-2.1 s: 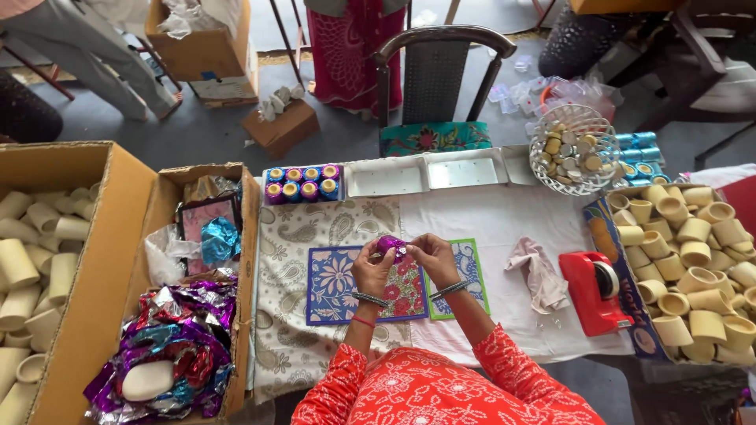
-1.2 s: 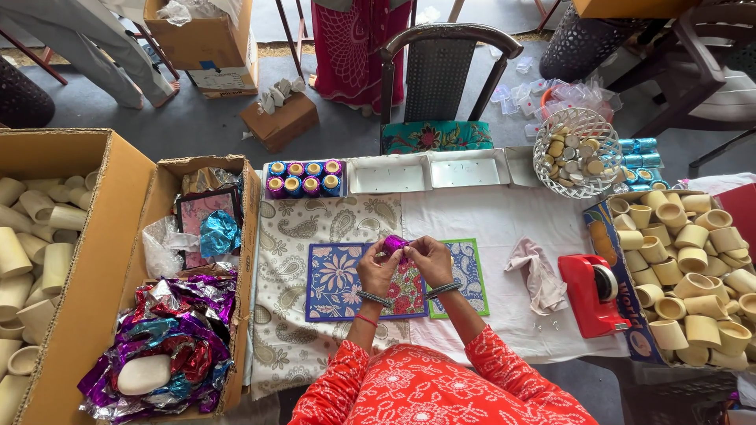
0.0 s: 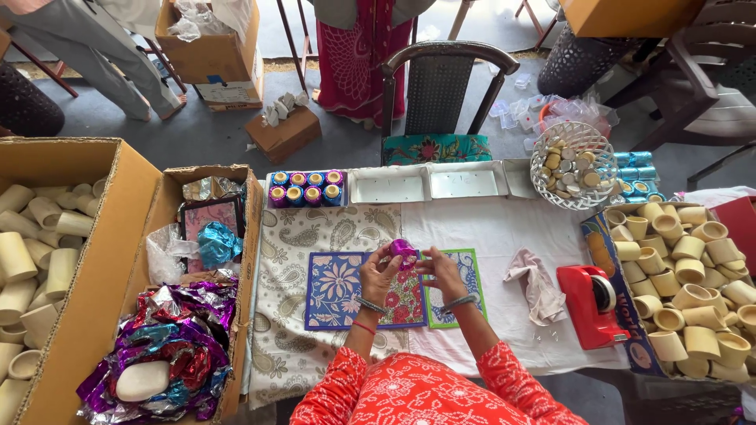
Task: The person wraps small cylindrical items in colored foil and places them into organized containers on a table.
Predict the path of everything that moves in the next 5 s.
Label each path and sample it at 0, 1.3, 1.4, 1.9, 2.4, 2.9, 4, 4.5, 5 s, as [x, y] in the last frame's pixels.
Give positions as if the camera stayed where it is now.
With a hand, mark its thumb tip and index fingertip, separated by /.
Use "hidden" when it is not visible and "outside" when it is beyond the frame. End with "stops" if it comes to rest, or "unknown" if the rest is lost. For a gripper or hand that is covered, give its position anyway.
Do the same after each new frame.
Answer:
purple foil-wrapped cylinder: [403, 251] [395, 272] [395, 273] [397, 267] [396, 266] [392, 261] [386, 262] [389, 262] [381, 265]
small round golden lid: hidden hidden hidden hidden hidden hidden [446, 269] [445, 264] [393, 259]
left hand: [399, 257]/[392, 242] [392, 273]/[392, 268] [394, 274]/[393, 269] [395, 272]/[386, 260] [395, 273]/[389, 262] [392, 268]/[384, 255] [378, 265]/[375, 257] stops
right hand: [432, 247]/[422, 254] [407, 269]/[408, 265] [406, 271]/[412, 271] [405, 263]/[408, 260] [404, 263]/[406, 259] [399, 254]/[403, 253] [444, 241]/[444, 234] [443, 272]/[443, 257] [394, 272]/[392, 252]

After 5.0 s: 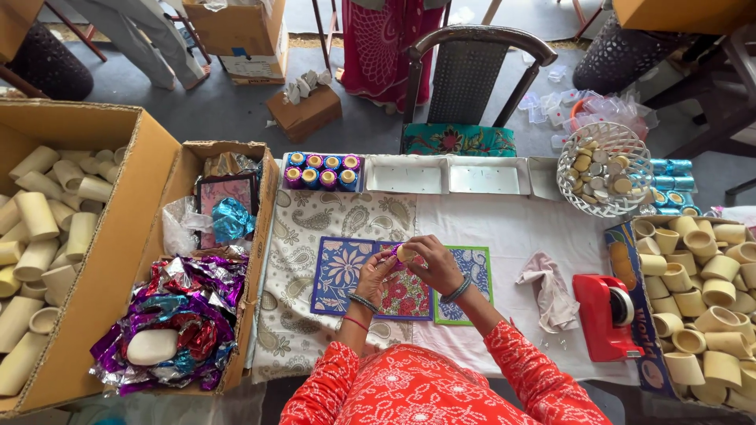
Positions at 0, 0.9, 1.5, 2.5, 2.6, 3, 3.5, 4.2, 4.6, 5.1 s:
purple foil-wrapped cylinder: [393, 256] [396, 258] [397, 258] [399, 259] [398, 258] [388, 262] [381, 258] [394, 184] [391, 173] [383, 176]
small round golden lid: [406, 253] [405, 253] [402, 252] [403, 256] [402, 254] [390, 258] [382, 254] [396, 179] [391, 169] [384, 170]
left hand: [392, 259]/[391, 252] [388, 256]/[394, 248] [386, 253]/[394, 247] [381, 257]/[391, 259] [381, 257]/[387, 260] [373, 259]/[379, 261] [356, 256]/[371, 256] [354, 279]/[362, 283] [358, 282]/[365, 286] [358, 286]/[365, 291]
right hand: [406, 265]/[406, 245] [405, 263]/[403, 247] [407, 262]/[404, 243] [402, 275]/[403, 240] [399, 274]/[400, 241] [386, 275]/[391, 245] [375, 269]/[383, 243] [383, 189]/[396, 172] [381, 178]/[392, 160] [377, 181]/[384, 164]

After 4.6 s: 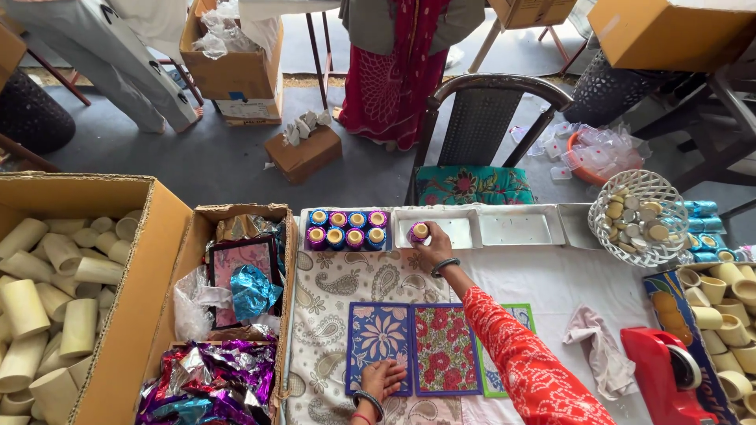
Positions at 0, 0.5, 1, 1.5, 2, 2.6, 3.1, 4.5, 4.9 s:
purple foil-wrapped cylinder: [419, 234] [411, 237] [411, 239] [411, 241] [410, 241] [405, 251] stops
small round golden lid: [421, 230] [413, 232] [413, 235] [414, 238] [412, 238] [408, 247] stops
left hand: [388, 357]/[396, 361] [389, 362]/[397, 367] [389, 364]/[397, 370] [389, 365]/[397, 372] [389, 365]/[396, 371] [388, 367]/[396, 372] [391, 362]/[399, 368] [403, 415]/[391, 393] [413, 421]/[400, 391]
right hand: [412, 241]/[423, 222] [408, 246]/[415, 226] [408, 249]/[414, 224] [407, 250]/[414, 224] [409, 249]/[414, 226] [449, 265]/[453, 250] [450, 255]/[449, 252] [548, 374]/[556, 361] [545, 369]/[554, 349]

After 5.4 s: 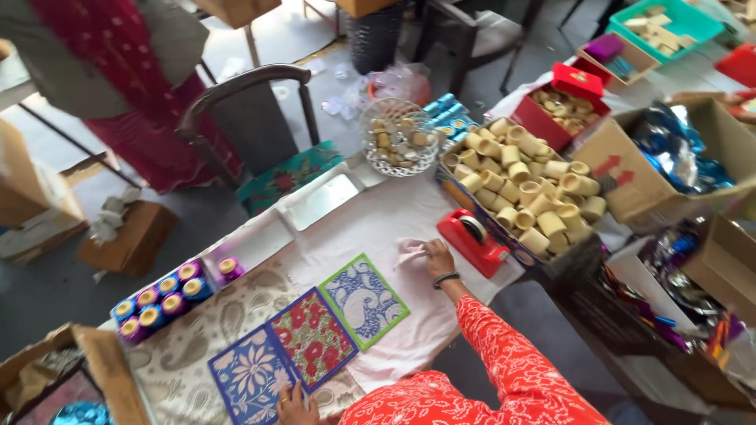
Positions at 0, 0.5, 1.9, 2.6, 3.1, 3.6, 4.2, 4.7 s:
pale pink cloth: [413, 254] [413, 254] [404, 266] [291, 327] [319, 310] stops
bare bamboo cylinder: hidden hidden [310, 329] [291, 351] [280, 364] stops
left hand: [313, 394]/[298, 375] [322, 379]/[302, 360] [321, 332]/[314, 320] [308, 342]/[291, 331] [295, 360]/[275, 355] [285, 359]/[271, 358] stops
right hand: [429, 252]/[422, 245] [521, 210]/[528, 197] [408, 275]/[405, 249] [291, 332]/[291, 330] [266, 279]/[263, 271] [218, 266]/[216, 259] [220, 265]/[212, 259] [227, 262]/[222, 259]

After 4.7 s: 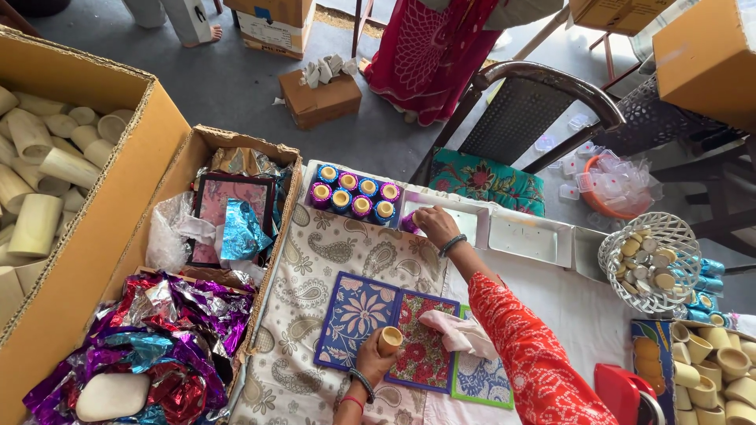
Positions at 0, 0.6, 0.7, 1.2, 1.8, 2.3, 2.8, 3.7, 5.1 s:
right hand: [419, 222]/[417, 215] [418, 222]/[417, 210] [418, 222]/[417, 207] [422, 213]/[430, 216] [419, 214]/[426, 215] [397, 210]/[399, 205] [388, 205]/[390, 201] [388, 202]/[389, 194] [385, 205]/[384, 205]

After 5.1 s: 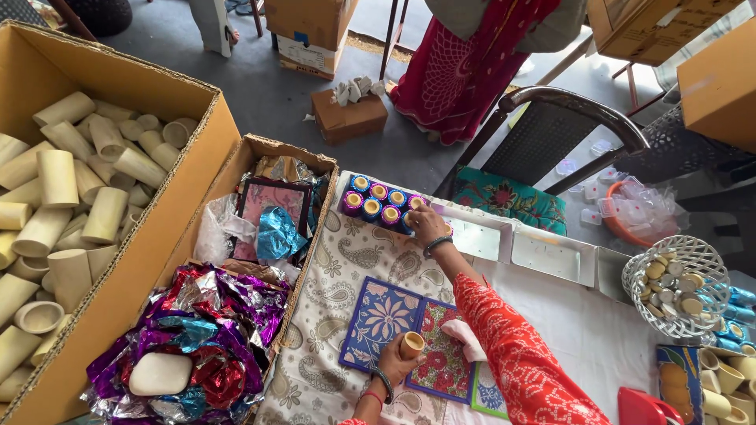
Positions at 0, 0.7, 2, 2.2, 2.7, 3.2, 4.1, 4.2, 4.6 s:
pale pink cloth: [463, 338] [463, 338] [493, 329] [461, 358] [477, 362] [473, 384] [476, 356] [454, 387] [475, 390]
bare bamboo cylinder: [411, 345] [412, 344] [475, 362] [468, 359] [455, 353] [442, 354] [432, 347] [438, 352] [468, 382]
left hand: [426, 357]/[415, 339] [428, 357]/[416, 338] [492, 365]/[480, 342] [438, 332]/[452, 332] [446, 333]/[454, 340] [444, 329]/[448, 359] [420, 323]/[430, 332] [423, 323]/[431, 334] [466, 360]/[454, 360]
right hand: [409, 220]/[408, 219] [409, 239]/[411, 220] [497, 337]/[489, 329] [474, 367]/[476, 353] [470, 368]/[465, 356] [467, 391]/[474, 380] [479, 374]/[480, 358] [470, 393]/[465, 376] [466, 373]/[456, 357]

